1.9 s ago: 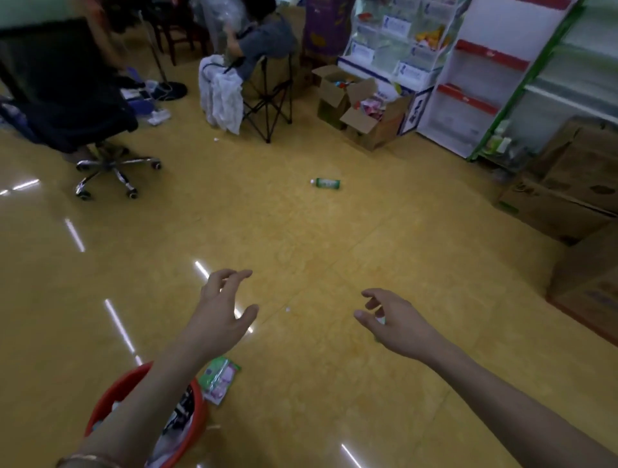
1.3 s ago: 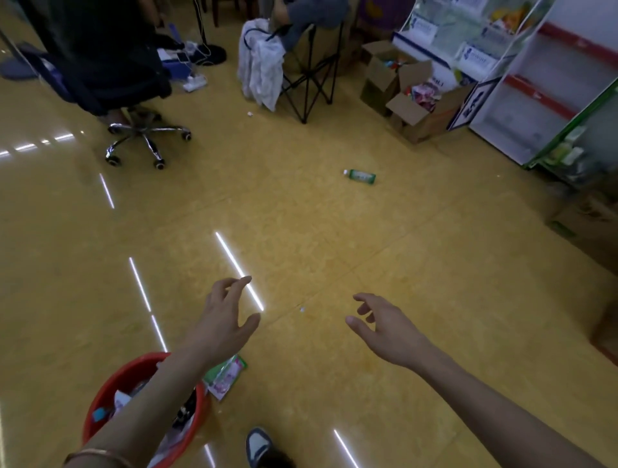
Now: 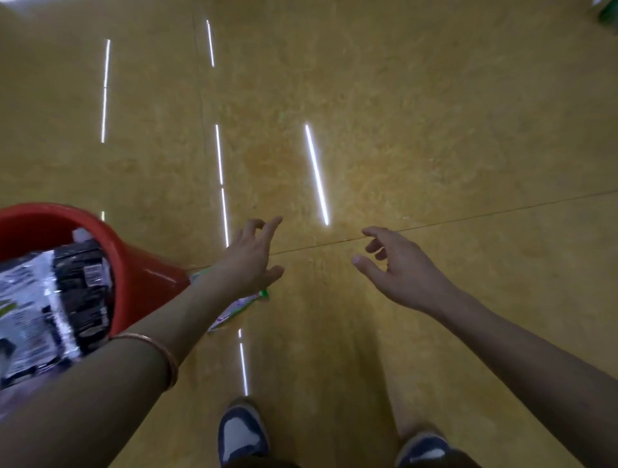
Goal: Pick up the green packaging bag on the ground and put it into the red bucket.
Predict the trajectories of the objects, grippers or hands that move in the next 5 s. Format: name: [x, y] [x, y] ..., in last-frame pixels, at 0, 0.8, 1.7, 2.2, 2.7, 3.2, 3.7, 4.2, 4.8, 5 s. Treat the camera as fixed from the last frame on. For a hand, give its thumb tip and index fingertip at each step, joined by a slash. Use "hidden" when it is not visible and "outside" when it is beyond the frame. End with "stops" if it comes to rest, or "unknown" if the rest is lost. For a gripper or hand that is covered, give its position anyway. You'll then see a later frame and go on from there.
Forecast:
green and pink snack bag: [230, 301] [241, 294] [354, 282] [453, 299] outside outside [602, 377] [593, 369] outside outside
green and white snack bag: outside outside outside outside outside [617, 422] [615, 420] [613, 414] outside outside
left hand: [285, 268]/[280, 213] [246, 300]/[236, 258] [363, 288]/[356, 213] [459, 306]/[441, 231] outside [616, 387]/outside [583, 377]/[597, 333] [582, 373]/[587, 321] [611, 333]/[603, 268] outside
right hand: [352, 253]/[359, 224] [350, 264]/[355, 240] [396, 270]/[404, 243] [497, 310]/[511, 287] outside [584, 399]/outside [561, 395]/outside [599, 409]/[616, 405] outside outside

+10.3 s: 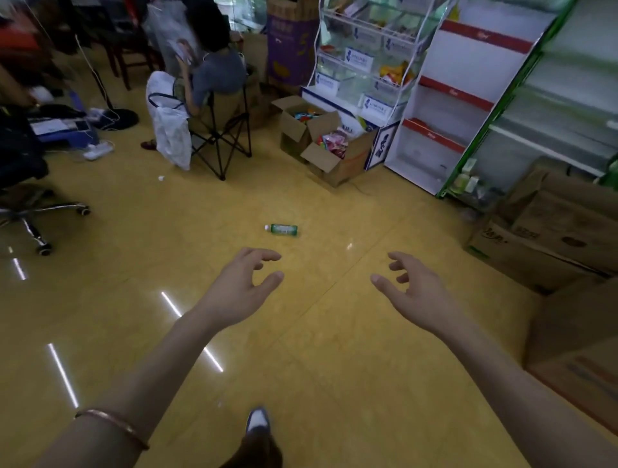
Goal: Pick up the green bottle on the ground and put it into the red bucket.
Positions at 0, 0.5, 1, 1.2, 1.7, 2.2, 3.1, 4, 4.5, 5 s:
green bottle with white cap: [282, 230] [282, 230] [282, 230] [282, 230] [282, 230] [282, 230] [281, 218] [257, 97] [254, 108] [237, 182]
left hand: [282, 270]/[283, 254] [298, 170]/[298, 162] [276, 120]/[268, 112] [281, 103]/[272, 99] [280, 122]/[272, 121] [268, 181]/[259, 180] [264, 209]/[256, 207] [256, 105]/[244, 103] [282, 125]/[269, 121] [307, 221]/[287, 231]
right hand: [374, 272]/[388, 248] [350, 172]/[360, 163] [309, 122]/[312, 117] [304, 108]/[303, 104] [299, 123]/[295, 123] [285, 188]/[282, 185] [285, 222]/[285, 215] [268, 99]/[255, 96] [278, 104]/[245, 111] [267, 179]/[230, 184]

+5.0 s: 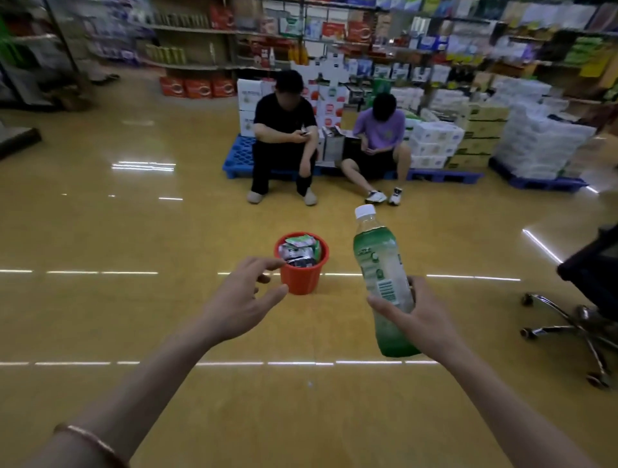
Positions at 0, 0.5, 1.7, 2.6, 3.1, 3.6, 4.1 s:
green bottle with white cap: [385, 284] [294, 203] [287, 145] [320, 140] [324, 164] [314, 218] [300, 256]
left hand: [288, 284]/[289, 261] [237, 207]/[238, 194] [243, 131]/[247, 128] [296, 123]/[302, 121] [311, 141]/[319, 141] [312, 179]/[317, 178] [308, 200]/[313, 199]
right hand: [369, 299]/[389, 284] [280, 208]/[303, 203] [276, 140]/[294, 152] [311, 133]/[325, 148] [318, 159]/[326, 171] [312, 211]/[309, 225] [299, 252]/[305, 264]

